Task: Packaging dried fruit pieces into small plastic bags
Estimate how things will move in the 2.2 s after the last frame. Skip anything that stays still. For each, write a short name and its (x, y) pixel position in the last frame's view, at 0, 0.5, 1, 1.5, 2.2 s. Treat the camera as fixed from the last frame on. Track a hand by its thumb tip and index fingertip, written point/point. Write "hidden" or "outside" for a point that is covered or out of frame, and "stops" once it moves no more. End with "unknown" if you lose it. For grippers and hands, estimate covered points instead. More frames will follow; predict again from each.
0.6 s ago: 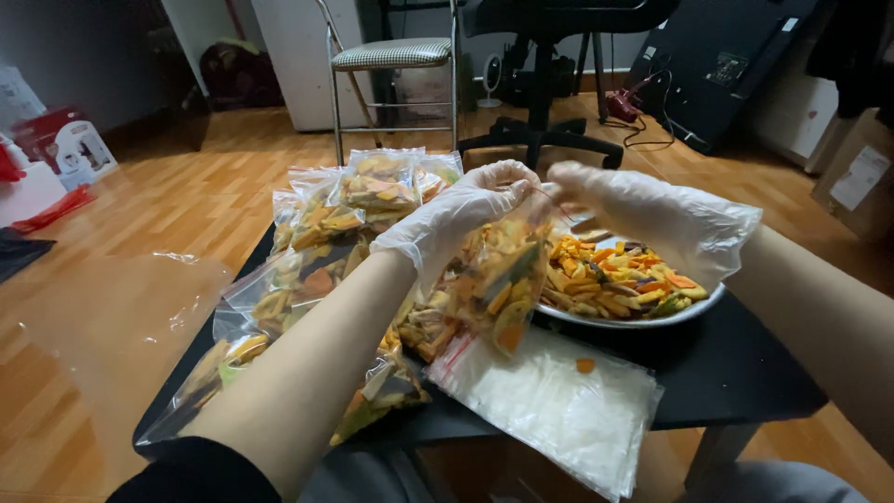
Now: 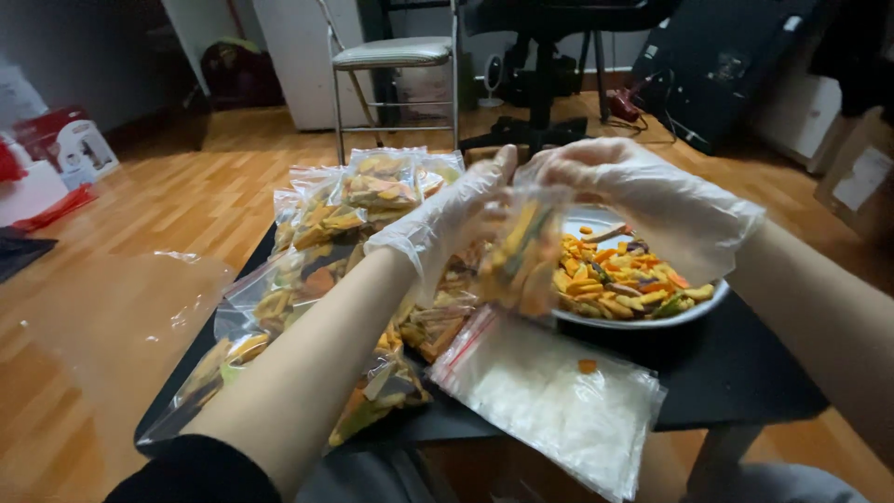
clear zip bag of dried fruit: (522, 251) (536, 233) (537, 235) (542, 230) (545, 245)
left hand: (509, 144)/(525, 174) (546, 255)/(562, 203) (555, 239)/(549, 218) (565, 213)/(557, 201) (558, 207)/(543, 216)
right hand: (541, 179)/(524, 186) (557, 154)/(556, 178) (571, 165)/(562, 181) (539, 218)/(546, 210) (551, 207)/(553, 217)

